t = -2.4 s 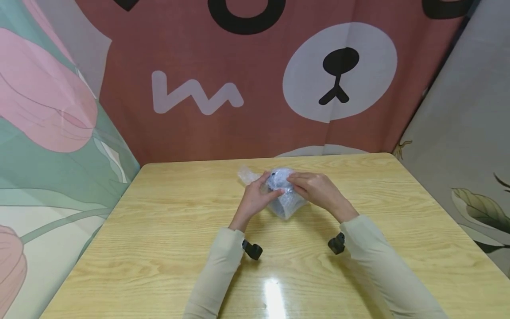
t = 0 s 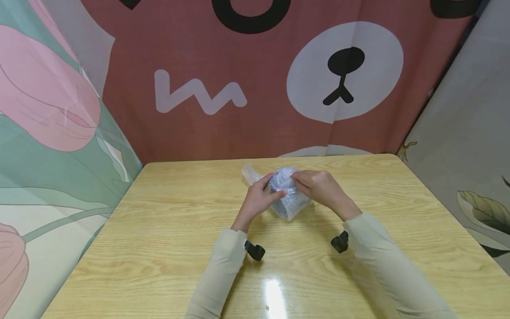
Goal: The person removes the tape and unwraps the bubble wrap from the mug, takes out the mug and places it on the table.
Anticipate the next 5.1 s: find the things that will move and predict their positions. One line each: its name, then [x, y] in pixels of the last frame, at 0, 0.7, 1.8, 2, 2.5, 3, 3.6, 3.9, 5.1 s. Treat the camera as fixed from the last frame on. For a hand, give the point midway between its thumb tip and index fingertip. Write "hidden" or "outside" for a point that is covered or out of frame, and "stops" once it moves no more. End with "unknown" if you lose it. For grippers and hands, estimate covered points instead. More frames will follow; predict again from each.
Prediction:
right hand: [295, 181] [296, 172] [293, 175] [294, 171] [299, 167] [297, 169] [297, 181] stops

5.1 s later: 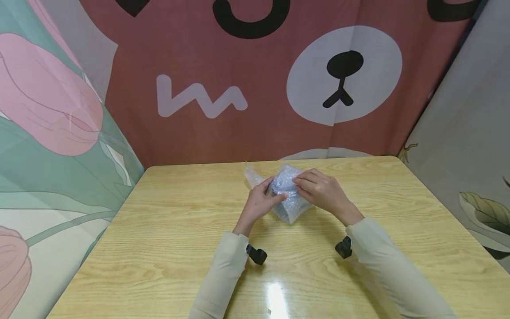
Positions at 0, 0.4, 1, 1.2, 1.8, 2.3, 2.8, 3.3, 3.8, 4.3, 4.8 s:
right hand: [297, 186] [297, 185] [299, 179] [300, 177] [292, 183] [295, 183] [297, 180] [298, 177] [299, 176] [302, 171] [301, 171]

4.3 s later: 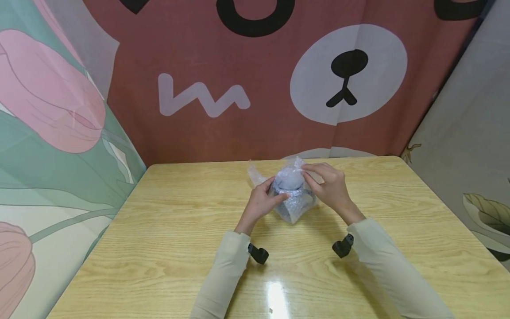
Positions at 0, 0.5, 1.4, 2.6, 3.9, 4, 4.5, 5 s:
clear bubble wrap sheet: [293, 189] [293, 188] [292, 186] [294, 184] [298, 179] [298, 179] [300, 176] [301, 174]
right hand: [305, 171] [304, 171] [304, 178] [308, 166] [316, 155] [317, 154] [321, 151] [322, 150]

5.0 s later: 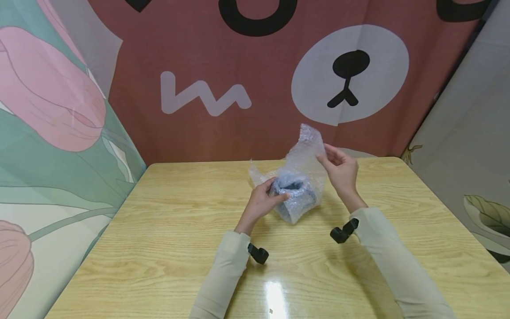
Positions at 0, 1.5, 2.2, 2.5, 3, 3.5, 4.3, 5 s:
right hand: [324, 150] [325, 162] [335, 158] [339, 155] [331, 154] [312, 167] [299, 176] [297, 178]

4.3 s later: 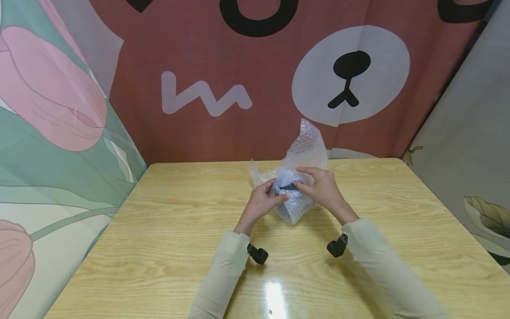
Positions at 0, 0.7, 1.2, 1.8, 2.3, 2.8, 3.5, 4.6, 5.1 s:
right hand: [298, 177] [296, 178] [296, 176] [297, 172] [302, 168] [305, 165] [315, 162] [331, 153] [338, 147]

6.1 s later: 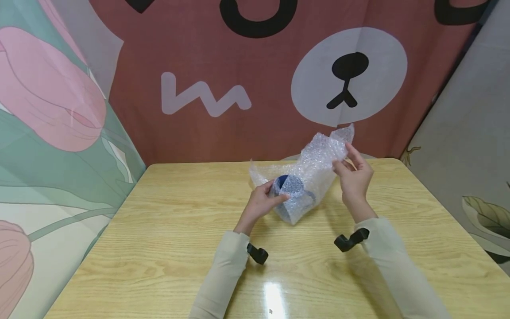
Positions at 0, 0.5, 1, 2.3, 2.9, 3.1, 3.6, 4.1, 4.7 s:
clear bubble wrap sheet: [312, 174] [313, 175] [315, 178] [322, 187] [324, 189] [325, 189] [327, 190] stops
right hand: [343, 152] [349, 155] [356, 158] [378, 178] [384, 185] [386, 187] [396, 188] [401, 192] [405, 199]

